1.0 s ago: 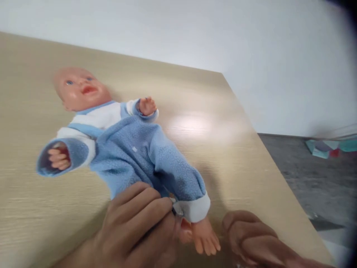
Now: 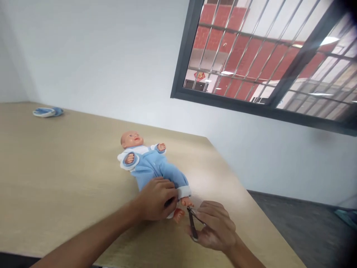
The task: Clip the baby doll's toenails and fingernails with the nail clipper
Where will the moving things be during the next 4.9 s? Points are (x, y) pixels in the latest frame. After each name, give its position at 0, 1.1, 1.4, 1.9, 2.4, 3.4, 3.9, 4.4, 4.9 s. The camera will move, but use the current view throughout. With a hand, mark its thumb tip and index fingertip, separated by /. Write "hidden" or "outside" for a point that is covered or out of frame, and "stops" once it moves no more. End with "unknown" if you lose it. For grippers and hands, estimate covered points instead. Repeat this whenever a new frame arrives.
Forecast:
metal nail clipper: (195, 219) (191, 218) (189, 217) (202, 197) (197, 198) (196, 202) (195, 199) (187, 194) (189, 195)
left hand: (179, 202)/(171, 201) (181, 205)/(181, 202) (180, 204)/(181, 201) (182, 203)/(184, 203) (182, 208)/(184, 206) (183, 212)/(183, 211) (185, 211)/(182, 211) (185, 211)/(181, 212) (186, 214)/(179, 214)
right hand: (191, 224)/(194, 216) (182, 230)/(190, 216) (181, 226)/(189, 216) (200, 206)/(199, 193) (197, 206)/(194, 199) (194, 214)/(195, 202) (192, 206)/(191, 200) (182, 210)/(188, 202) (183, 208)/(190, 202)

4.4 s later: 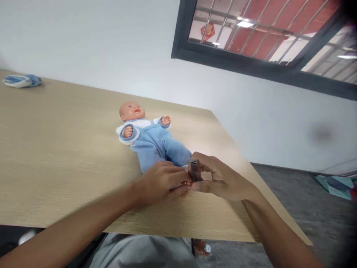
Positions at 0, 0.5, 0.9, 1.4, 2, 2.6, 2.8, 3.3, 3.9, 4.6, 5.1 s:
metal nail clipper: (195, 171) (198, 171) (206, 166) (206, 166) (207, 167) (205, 162) (205, 158) (205, 163) (203, 164) stops
left hand: (192, 187)/(187, 188) (193, 190)/(184, 189) (191, 184)/(189, 184) (189, 181)/(188, 180) (189, 181)/(187, 180) (187, 178)/(184, 178) (185, 175)/(183, 174) (182, 175)/(184, 174) (182, 176)/(182, 178) stops
right hand: (190, 188)/(197, 179) (191, 186)/(199, 179) (202, 168)/(203, 168) (203, 169)/(202, 170) (205, 167)/(202, 171) (204, 165)/(200, 165) (206, 158)/(200, 160) (206, 167)/(199, 165) (202, 168)/(197, 166) (201, 169)/(197, 167) (199, 170)/(196, 167)

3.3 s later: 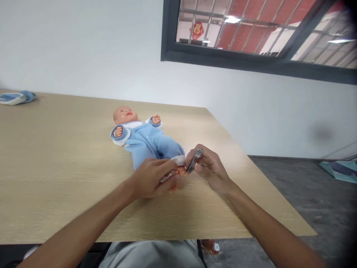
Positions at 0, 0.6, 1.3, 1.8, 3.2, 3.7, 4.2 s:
left hand: (176, 175)/(177, 174) (176, 176)/(175, 178) (177, 176)/(175, 178) (176, 177)/(174, 178) (176, 177)/(172, 180) stops

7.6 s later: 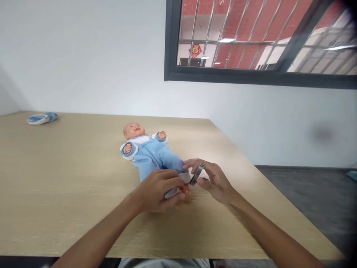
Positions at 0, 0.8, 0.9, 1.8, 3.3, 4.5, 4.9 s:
baby doll in blue overalls: (152, 156) (154, 155) (154, 156) (183, 204) (181, 214) (180, 216) (179, 216)
metal nail clipper: (197, 174) (195, 176) (191, 182) (281, 226) (183, 155) (184, 161) (186, 163)
left hand: (184, 194)/(187, 192) (168, 166)/(165, 159) (165, 166)/(162, 157) (147, 223)/(172, 205) (180, 180)/(184, 175) stops
right hand: (195, 179)/(188, 171) (194, 178)/(184, 166) (193, 179)/(181, 169) outside/(242, 235) (178, 157)/(179, 154) (182, 167)/(180, 158) (178, 170)/(182, 162)

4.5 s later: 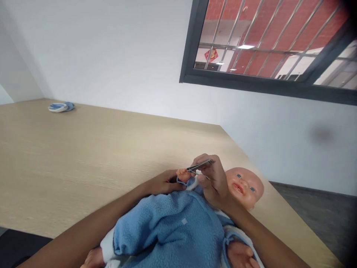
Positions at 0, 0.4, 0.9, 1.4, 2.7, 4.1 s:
baby doll in blue overalls: (189, 223) (189, 224) (189, 224) (191, 230) (195, 240) (192, 214)
metal nail clipper: (200, 166) (201, 169) (196, 178) (196, 180) (205, 201) (188, 175)
left hand: (188, 187)/(193, 181) (189, 185)/(193, 183) (188, 186)/(191, 184) (192, 189)/(197, 178) (196, 199)/(193, 195) (190, 183)/(181, 184)
right hand: (198, 173)/(195, 163) (192, 175)/(196, 167) (187, 185)/(192, 175) (187, 189)/(190, 177) (182, 212)/(205, 202) (173, 182)/(190, 179)

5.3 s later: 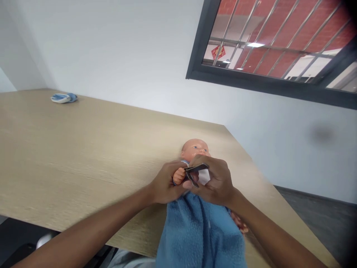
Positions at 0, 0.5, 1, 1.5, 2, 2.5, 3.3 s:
baby doll in blue overalls: (198, 217) (198, 218) (199, 218) (199, 218) (199, 219) (200, 219) (181, 225)
metal nail clipper: (196, 170) (196, 170) (197, 170) (197, 170) (198, 172) (197, 171) (210, 160)
right hand: (181, 181)/(194, 177) (182, 181)/(193, 176) (184, 181)/(193, 176) (185, 181)/(192, 176) (188, 180)/(192, 177) (187, 182)/(192, 176) (216, 161)/(202, 161)

